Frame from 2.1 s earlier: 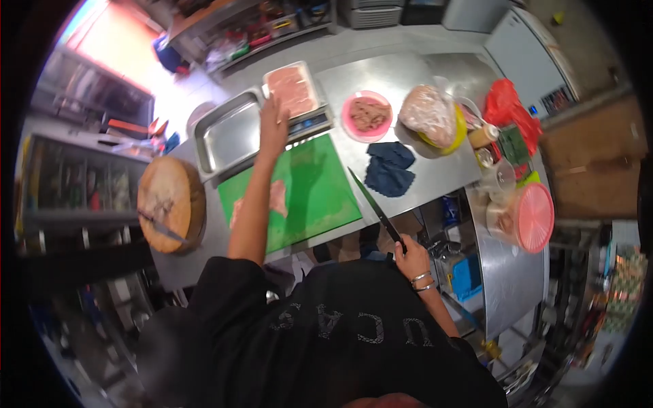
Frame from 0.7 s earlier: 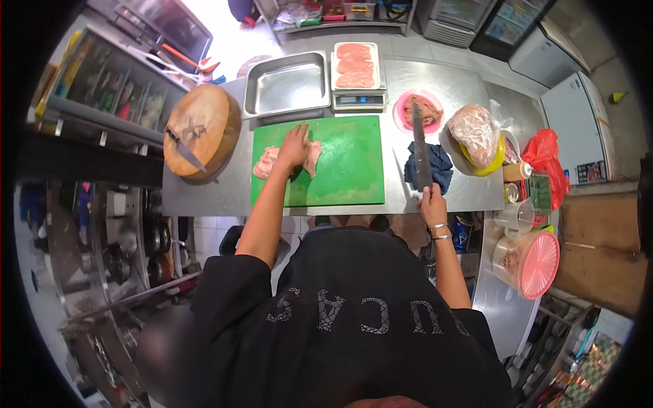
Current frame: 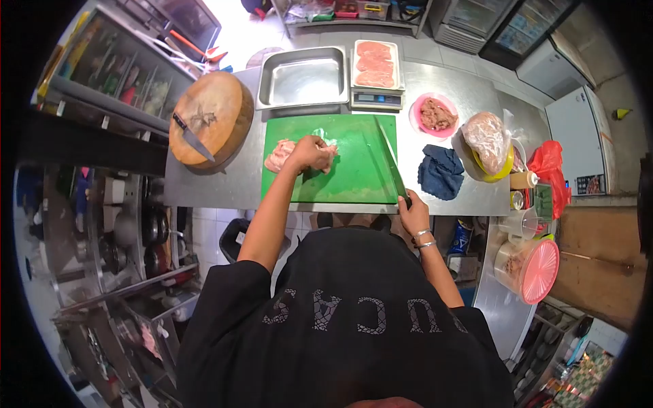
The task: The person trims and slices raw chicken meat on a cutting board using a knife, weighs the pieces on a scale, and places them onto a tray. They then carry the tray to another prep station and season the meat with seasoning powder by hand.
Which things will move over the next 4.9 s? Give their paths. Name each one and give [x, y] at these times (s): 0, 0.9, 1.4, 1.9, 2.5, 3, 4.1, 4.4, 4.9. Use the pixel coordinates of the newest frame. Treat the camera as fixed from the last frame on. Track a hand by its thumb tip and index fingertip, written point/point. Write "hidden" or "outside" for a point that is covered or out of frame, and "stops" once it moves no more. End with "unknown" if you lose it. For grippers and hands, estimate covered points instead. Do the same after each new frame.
long black-handled chef's knife: [393, 163] [350, 174] [355, 195] [384, 199] [400, 189] [397, 180] [363, 178] [360, 180] [353, 183]
raw chicken breast piece: [325, 156] [345, 163] [345, 164] [346, 164] [349, 167] [348, 143] [341, 150] stops
left hand: [333, 154]/[329, 153] [332, 177]/[335, 179] [332, 175]/[334, 180] [298, 146]/[291, 143] [350, 153]/[343, 147] [352, 148]/[354, 137] [347, 173]/[339, 171] [346, 171]/[343, 172] [343, 180]/[343, 181]
right hand: [402, 198]/[406, 189] [368, 202]/[373, 200] [377, 224]/[383, 223] [401, 236]/[405, 235] [412, 226]/[415, 224] [409, 218]/[413, 216] [382, 210]/[388, 210] [381, 211]/[387, 210] [375, 211]/[380, 209]

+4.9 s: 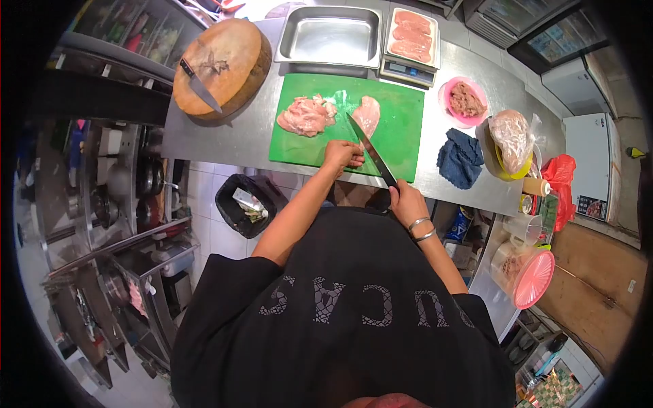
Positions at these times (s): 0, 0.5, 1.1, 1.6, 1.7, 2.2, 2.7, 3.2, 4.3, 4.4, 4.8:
long black-handled chef's knife: [374, 155] [377, 160] [410, 177] [422, 173] [424, 176] [426, 176] [403, 154] [407, 149] [400, 165] [393, 171] [412, 182]
raw chicken breast piece: [366, 117] [366, 118] [366, 119] [371, 123] [370, 125] [368, 123] [368, 129] [374, 130] [370, 140] [370, 140] [376, 141]
left hand: [361, 150]/[361, 150] [361, 151]/[361, 151] [310, 118]/[305, 117] [373, 116]/[382, 98] [375, 118]/[387, 104] [374, 119]/[372, 114] [359, 134]/[359, 136] [363, 147]/[359, 138] [356, 140]/[353, 135] stops
right hand: [393, 188]/[399, 188] [395, 195]/[401, 196] [423, 218]/[426, 216] [431, 214]/[433, 213] [432, 216]/[434, 215] [432, 214]/[434, 214] [416, 193]/[419, 192] [414, 188]/[418, 188] [405, 197]/[404, 213] [397, 199]/[401, 211] [406, 201]/[405, 215]

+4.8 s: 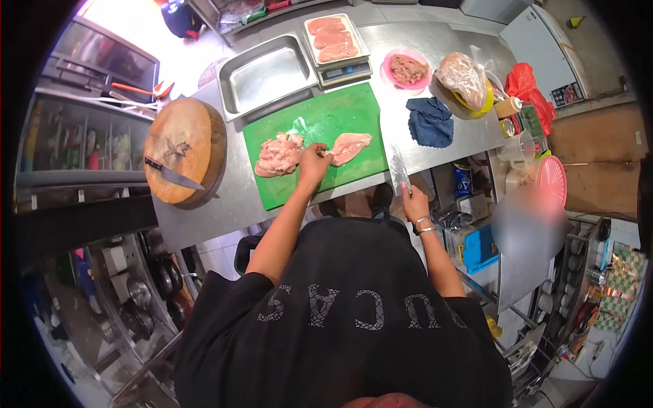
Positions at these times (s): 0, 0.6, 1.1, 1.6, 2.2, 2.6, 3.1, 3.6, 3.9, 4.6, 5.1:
long black-handled chef's knife: [398, 165] [404, 171] [377, 168] [398, 161] [381, 159] [379, 160] [372, 167] [363, 169] [364, 178] [353, 181] [360, 206]
raw chicken breast piece: [349, 147] [366, 132] [350, 146] stops
left hand: [332, 155]/[325, 148] [355, 129]/[355, 127] [319, 171]/[315, 165] [367, 167]/[353, 140] [373, 169]/[357, 141] stops
right hand: [402, 185]/[408, 197] [407, 195]/[403, 212] [389, 194]/[397, 203] [404, 184]/[410, 195] [395, 184]/[399, 192] [392, 187]/[398, 197] [386, 192]/[393, 203] [379, 192]/[388, 204] [378, 200]/[387, 211] [367, 200]/[378, 209] [379, 217]/[391, 223]

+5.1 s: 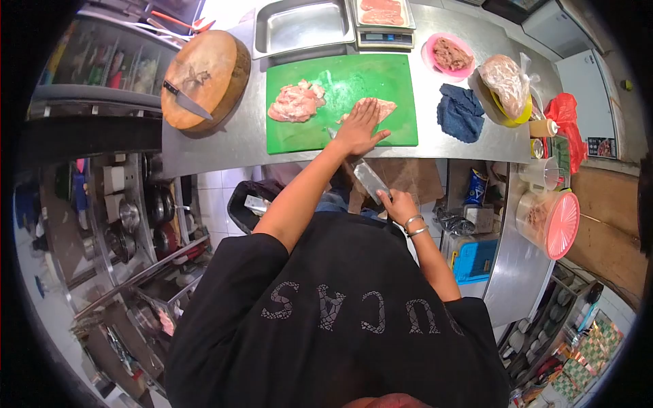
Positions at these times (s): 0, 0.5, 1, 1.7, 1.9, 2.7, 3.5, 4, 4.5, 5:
long black-handled chef's knife: [364, 173] [415, 178] [422, 147] [411, 140] [422, 153] [415, 144] [393, 144] [379, 145] [427, 153] [389, 137]
raw chicken breast piece: [374, 111] [374, 111] [374, 111] [353, 99] [360, 96] [361, 99] [360, 126] [361, 120] [371, 109] [361, 121]
thin raw chicken slice: hidden [355, 102] [382, 80] [297, 35] stops
left hand: [389, 133]/[377, 103] [347, 99]/[331, 91] [368, 62]/[359, 67] [341, 100]/[341, 93] [350, 89]/[347, 91] [365, 96]/[365, 92] [356, 148]/[359, 139] [342, 134]/[335, 132] [373, 104]/[365, 101] [345, 122]/[341, 120]
right hand: [381, 190]/[392, 201] [422, 213]/[427, 224] [420, 182]/[422, 198] [414, 184]/[413, 197] [423, 190]/[421, 203] [421, 184]/[417, 195] [401, 176]/[403, 183] [390, 172]/[398, 181] [427, 175]/[424, 193] [397, 169]/[403, 183]

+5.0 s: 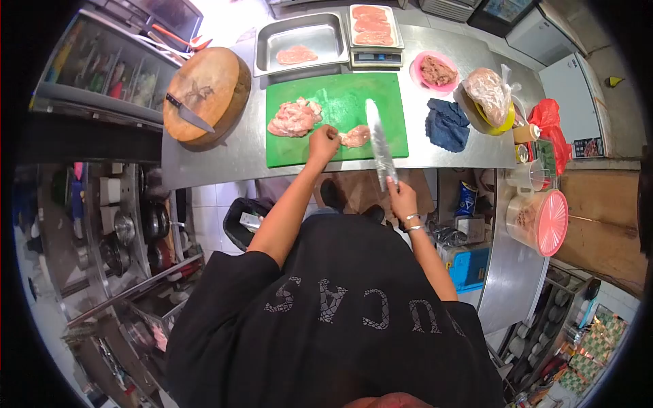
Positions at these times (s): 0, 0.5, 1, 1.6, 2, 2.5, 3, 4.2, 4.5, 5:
long black-handled chef's knife: [382, 149] [390, 147] [366, 161] [361, 164] [363, 166] [407, 151] [410, 165] [394, 147] [409, 153] [374, 149]
raw chicken breast piece: [355, 136] [359, 134] [362, 132] [361, 132] [361, 132] [360, 133] [367, 127] [352, 123] [359, 103] [351, 128]
left hand: [340, 137]/[337, 134] [344, 141]/[342, 137] [339, 139]/[338, 135] [330, 133]/[329, 130] [332, 133]/[329, 131] [345, 138]/[338, 133] [361, 117]/[356, 114] [348, 130]/[340, 126] [363, 106]/[358, 103] [340, 154]/[345, 147]
right hand: [390, 179]/[395, 192] [393, 173]/[400, 183] [380, 184]/[388, 194] [374, 189]/[382, 200] [376, 190]/[384, 203] [410, 176]/[415, 190] [413, 191]/[412, 208] [401, 179]/[403, 194] [410, 184]/[409, 201] [385, 175]/[391, 186]

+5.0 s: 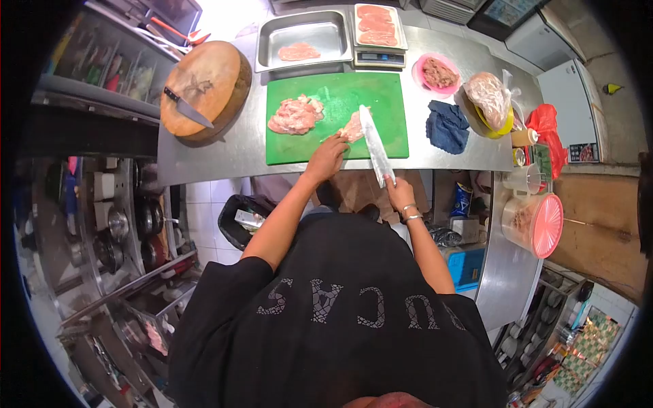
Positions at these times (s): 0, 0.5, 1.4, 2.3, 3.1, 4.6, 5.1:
long black-handled chef's knife: [375, 149] [398, 148] [363, 154] [402, 153] [429, 159] [408, 133] [400, 151]
raw chicken breast piece: [353, 128] [359, 123] [339, 132] [348, 131] [348, 131] [344, 86] [372, 35]
left hand: [342, 153]/[348, 146] [349, 135]/[342, 132] [321, 139]/[317, 138] [328, 141]/[321, 131] [399, 80]/[387, 58] [354, 73]/[349, 62] [382, 24]/[375, 13]
right hand: [386, 175]/[391, 186] [404, 177]/[407, 194] [377, 178]/[387, 188] [406, 184]/[412, 197] [423, 191]/[427, 201] [420, 161]/[427, 169] [414, 176]/[420, 185]

